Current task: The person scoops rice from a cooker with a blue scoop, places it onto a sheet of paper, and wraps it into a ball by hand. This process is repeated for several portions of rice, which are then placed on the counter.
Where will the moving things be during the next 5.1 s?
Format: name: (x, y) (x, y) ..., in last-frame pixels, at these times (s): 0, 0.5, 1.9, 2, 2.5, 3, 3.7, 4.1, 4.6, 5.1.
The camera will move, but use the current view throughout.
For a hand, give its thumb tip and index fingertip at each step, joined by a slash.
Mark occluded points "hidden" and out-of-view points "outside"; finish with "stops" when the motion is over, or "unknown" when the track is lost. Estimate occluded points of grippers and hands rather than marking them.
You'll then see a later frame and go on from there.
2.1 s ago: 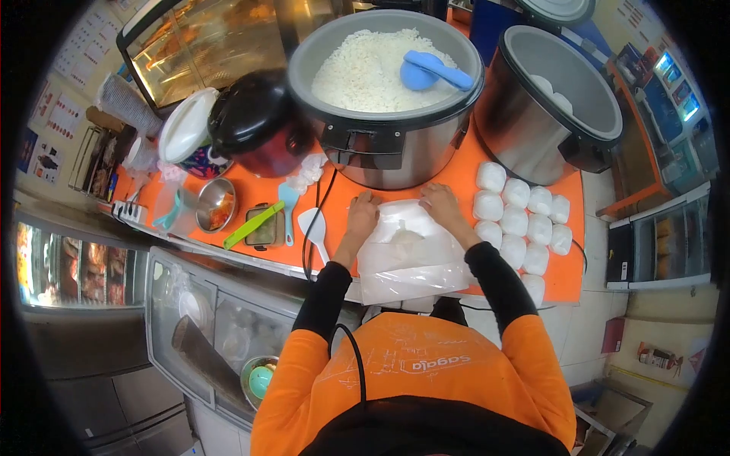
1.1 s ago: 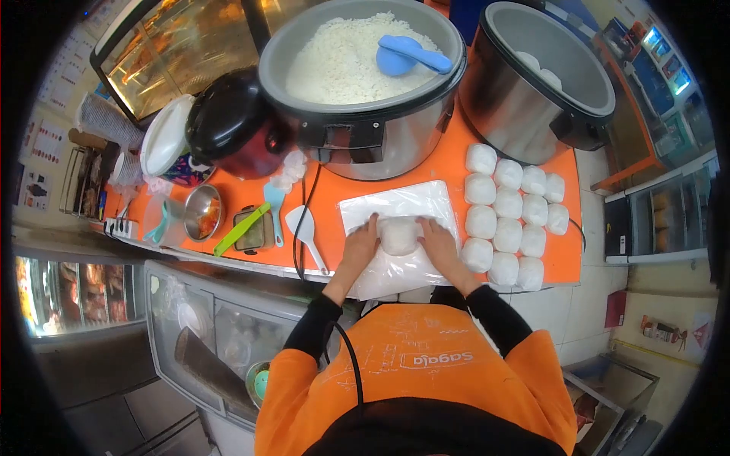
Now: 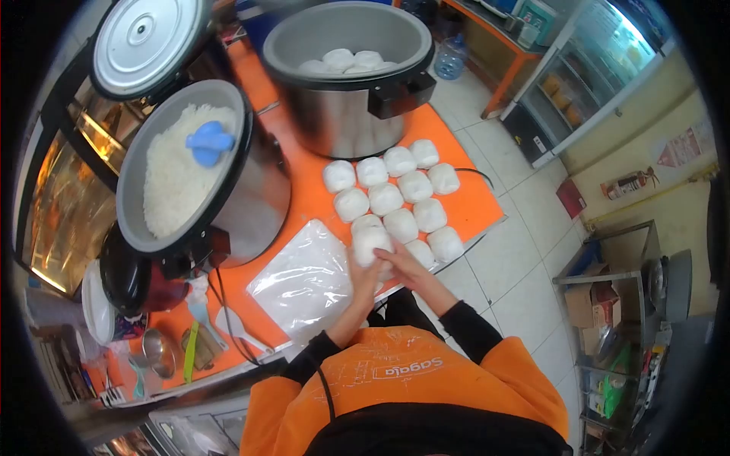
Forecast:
paper-wrapped rice portion: (371, 244) (454, 205) stops
clear plastic pack of wrapping paper: (306, 280) (309, 282) (308, 289) (308, 289) (305, 289) (303, 289) (303, 290) (295, 292) stops
left hand: (380, 254)/(362, 240) (330, 286)/(305, 273) (284, 316)/(272, 308) stops
right hand: (373, 251)/(371, 234) (448, 205)/(463, 193) (331, 244)/(334, 236) (333, 244)/(336, 237) (332, 239)/(335, 233) (333, 237)/(334, 232) (327, 235)/(331, 230) (327, 235)/(327, 227) stops

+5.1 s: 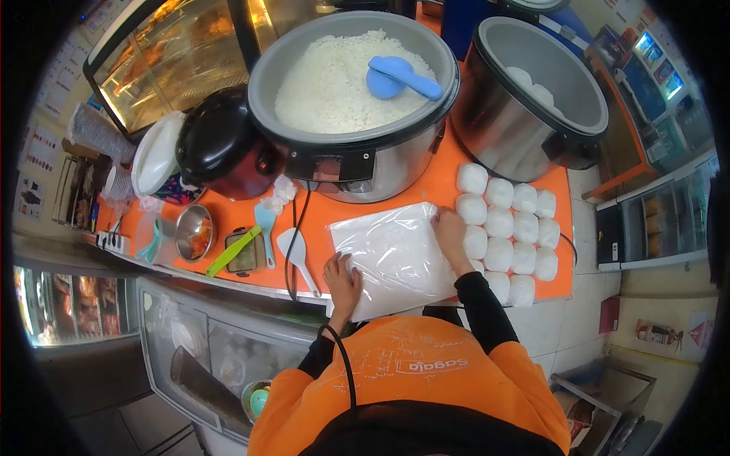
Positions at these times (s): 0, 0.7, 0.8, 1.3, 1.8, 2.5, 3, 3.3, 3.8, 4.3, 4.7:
blue rice scoop: (392, 76) (392, 76) (392, 76) (392, 76) (392, 76) (392, 76) (392, 76) (392, 76) (343, 41) (377, 99) (396, 104)
clear plastic pack of wrapping paper: (392, 259) (395, 259) (397, 261) (437, 278) (448, 276) (371, 267) (331, 277) (319, 254) stops
bunch of white paper sheets: hidden (430, 228) (444, 226) (515, 253) (525, 239) (513, 231) (382, 266) (376, 261) stops
left hand: (355, 271)/(348, 256) (356, 267)/(340, 248) (356, 267)/(340, 247) (382, 286)/(386, 263) (399, 294)/(409, 272) (379, 303)/(377, 274) (319, 259)/(331, 254) (340, 270)/(314, 247) (313, 165)/(313, 149) (322, 169)/(326, 165) (322, 172)/(325, 168)
right hand: (436, 218)/(441, 214) (453, 214)/(462, 208) (467, 213)/(474, 208) (559, 287)/(566, 288) (571, 272)/(575, 267) (543, 255)/(558, 244) (380, 325)/(364, 314) (388, 209)/(388, 200) (339, 31)/(352, 33) (357, 80)/(379, 78) (364, 79)/(403, 77)

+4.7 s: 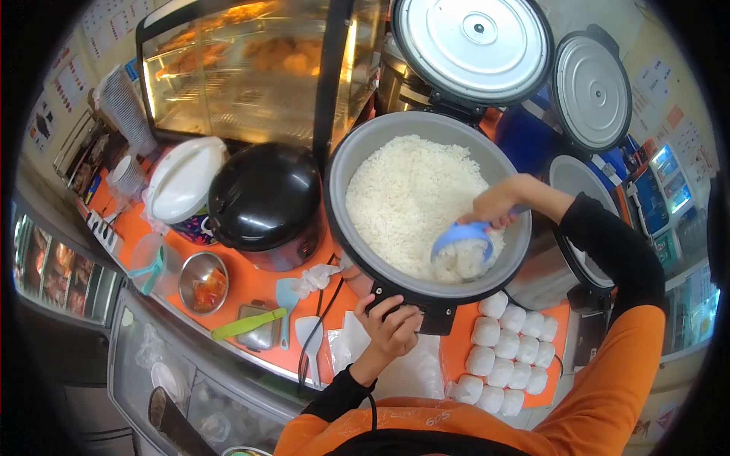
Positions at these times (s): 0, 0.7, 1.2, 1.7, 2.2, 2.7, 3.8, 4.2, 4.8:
blue rice scoop: (464, 238) (435, 252) (435, 254) (478, 325) (392, 361) (456, 231) stops
left hand: (404, 315)/(415, 319) (401, 317)/(413, 320) (411, 317)/(420, 315) (376, 392)/(361, 368) (384, 399)/(360, 371) (376, 402)/(374, 396) (362, 371)/(359, 361) (352, 384)/(344, 379) (357, 349)/(356, 342)
right hand: (457, 217)/(490, 226) (443, 226)/(469, 241) (443, 240)/(472, 254) (492, 336)/(497, 364) (405, 382)/(407, 365) (522, 354)/(545, 341) (425, 362)/(426, 357) (420, 377)/(426, 363) (412, 345)/(415, 325)

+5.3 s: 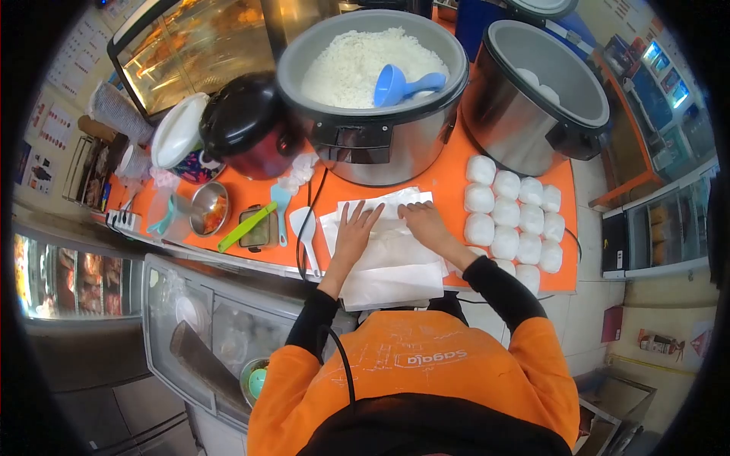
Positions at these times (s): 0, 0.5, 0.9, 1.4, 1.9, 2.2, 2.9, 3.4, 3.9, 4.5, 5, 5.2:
blue rice scoop: (398, 87) (398, 87) (398, 87) (398, 87) (398, 87) (398, 87) (398, 87) (391, 86) (345, 41) (380, 106) (356, 69) (368, 101)
paper-wrapped rice portion: (390, 242) (390, 248) (388, 242) (389, 249) (440, 234) (547, 276) stops
left hand: (368, 226)/(381, 207) (364, 272)/(367, 262) (368, 243)/(366, 220) (374, 261)/(370, 237) (445, 244)/(429, 221) (518, 295)/(527, 252) (430, 267)/(437, 250) (332, 143)/(334, 124) (338, 138)/(345, 133) (338, 136)/(342, 132) (336, 145)/(347, 139) (336, 144)/(345, 138)
right hand: (410, 222)/(405, 218) (418, 263)/(414, 257) (410, 239)/(407, 224) (404, 259)/(402, 235) (446, 244)/(454, 218) (543, 278)/(551, 266) (552, 279)/(568, 277) (411, 78)/(432, 75) (346, 27)/(359, 25) (379, 82)/(387, 84) (359, 57)/(379, 60) (364, 75)/(391, 84)

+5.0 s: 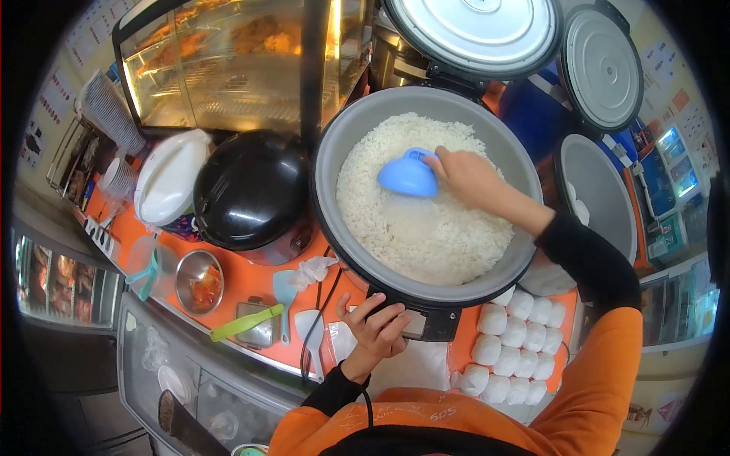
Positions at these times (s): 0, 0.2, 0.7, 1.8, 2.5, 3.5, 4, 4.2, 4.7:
blue rice scoop: (411, 176) (416, 223) (440, 259) (395, 352) (420, 211) stops
paper-wrapped rice portion: (411, 363) (411, 363) (411, 363) (399, 364) (402, 379) (401, 372) (401, 371) (396, 364) (397, 363)
left hand: (391, 322)/(406, 319) (392, 321)/(405, 317) (393, 320)/(404, 318) (390, 395)/(367, 366) (379, 392)/(377, 389) (367, 384)/(364, 381) (349, 372)/(346, 371) (365, 365)/(357, 361) (365, 338)/(363, 328)
right hand: (427, 173)/(445, 176) (426, 201)/(452, 214) (450, 234)/(479, 253) (406, 377)/(407, 360) (419, 411)/(423, 403) (434, 383)/(434, 381) (432, 368)/(436, 358) (410, 363)/(420, 346) (415, 333)/(415, 313)

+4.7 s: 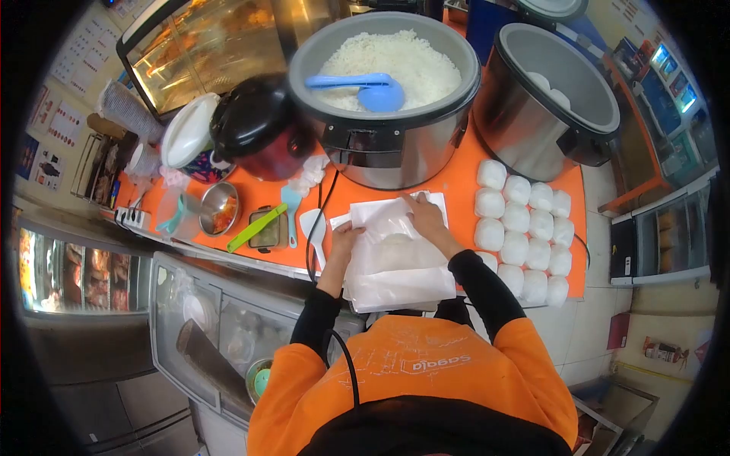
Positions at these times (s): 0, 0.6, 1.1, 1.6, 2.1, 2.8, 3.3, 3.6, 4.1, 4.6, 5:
blue rice scoop: (374, 90) (374, 90) (374, 90) (374, 90) (374, 90) (374, 90) (374, 90) (374, 95) (359, 45) (363, 109) (367, 73)
paper-wrapped rice portion: (396, 250) (397, 251) (397, 251) (396, 252) (425, 225) (497, 170) (494, 166) stops
left hand: (364, 228)/(362, 222) (371, 267)/(377, 259) (377, 263)/(373, 241) (377, 258)/(380, 239) (428, 222)/(425, 216) (488, 168)/(490, 158) (465, 197)/(478, 178) (345, 151)/(348, 139) (363, 140)/(373, 134) (367, 146)/(373, 144) (364, 152)/(372, 146)
right hand: (409, 217)/(406, 197) (429, 257)/(424, 252) (424, 258)/(420, 245) (415, 259)/(412, 238) (431, 241)/(446, 208) (498, 167)/(516, 166) (414, 39)/(404, 36) (349, 68)/(363, 85) (361, 34)/(375, 32) (359, 88)/(390, 96) (372, 61)/(392, 69)

